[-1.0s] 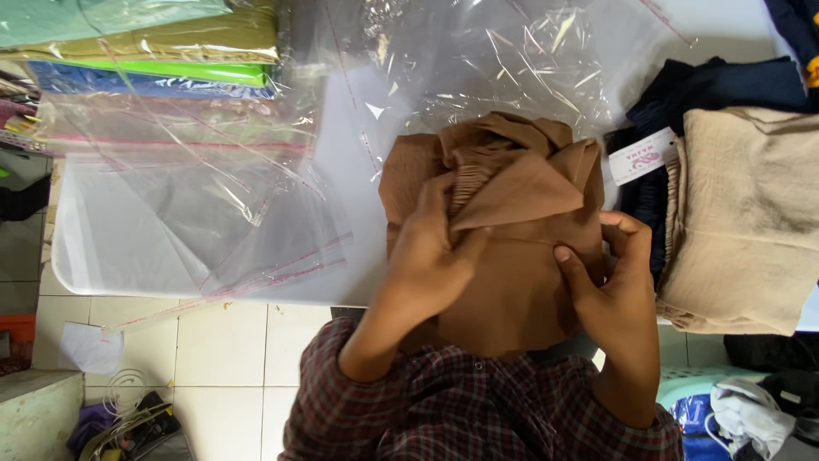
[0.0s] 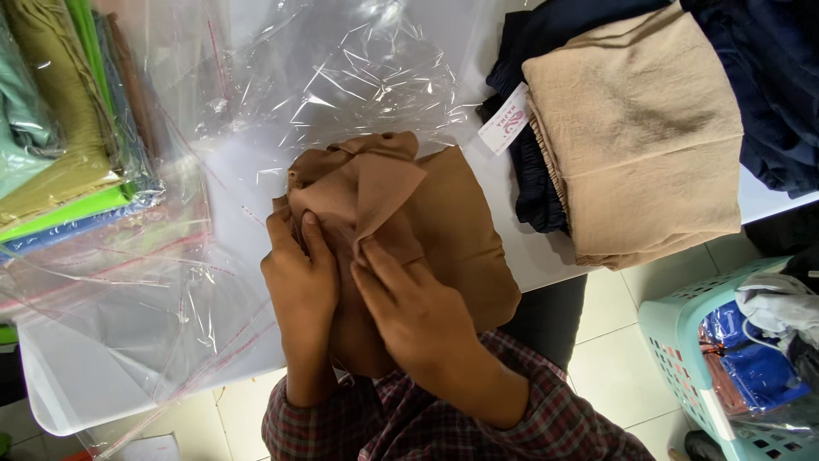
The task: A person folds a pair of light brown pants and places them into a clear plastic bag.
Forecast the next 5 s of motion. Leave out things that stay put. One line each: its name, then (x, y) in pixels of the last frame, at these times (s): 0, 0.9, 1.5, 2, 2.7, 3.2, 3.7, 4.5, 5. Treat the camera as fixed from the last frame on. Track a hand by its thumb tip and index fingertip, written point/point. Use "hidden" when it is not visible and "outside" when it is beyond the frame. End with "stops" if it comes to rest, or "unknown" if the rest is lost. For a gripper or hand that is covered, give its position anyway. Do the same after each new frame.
light brown pants: (390, 250) (395, 254) (390, 255) (379, 239) (343, 183) (304, 186) (326, 184) (344, 210) (350, 239)
left hand: (306, 224)/(292, 209) (335, 203)/(291, 189) (372, 273)/(318, 279) (357, 228)/(307, 209) (321, 170)/(266, 134) (276, 143)/(272, 139) (309, 162)/(275, 146) (308, 195)/(331, 175) (329, 233)/(345, 180)
right hand: (379, 298)/(357, 266) (435, 234)/(431, 191) (423, 242)/(466, 211) (393, 222)/(417, 169) (391, 117)/(380, 133) (256, 168)/(262, 114) (362, 75)/(297, 56) (375, 138)/(378, 101) (395, 114)/(404, 102)

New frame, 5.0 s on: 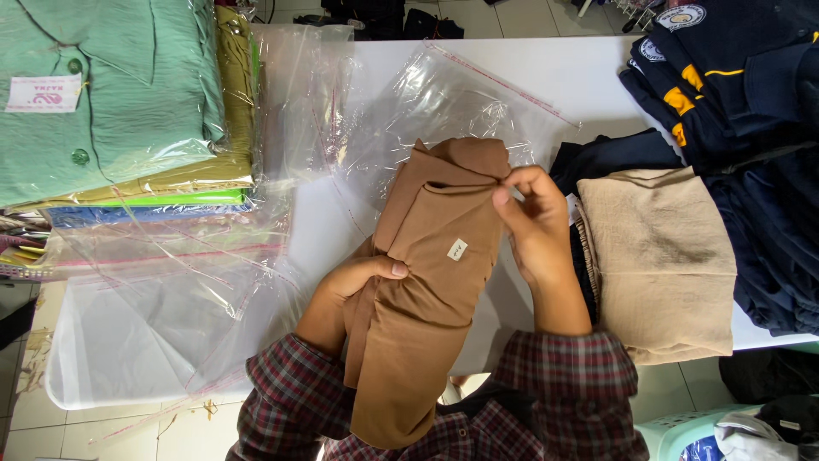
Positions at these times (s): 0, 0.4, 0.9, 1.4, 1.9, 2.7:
light brown pants: (425, 282) (411, 235) (465, 219) (460, 213) (465, 206) (463, 197)
left hand: (411, 272)/(424, 234) (423, 209)/(405, 194) (536, 295)/(493, 206) (499, 266)/(480, 214) (482, 197)/(436, 141) (477, 181)/(485, 180)
right hand: (494, 196)/(501, 189) (427, 238)/(444, 195) (448, 198)/(461, 185) (493, 224)/(484, 193) (503, 182)/(478, 172) (452, 198)/(455, 179)

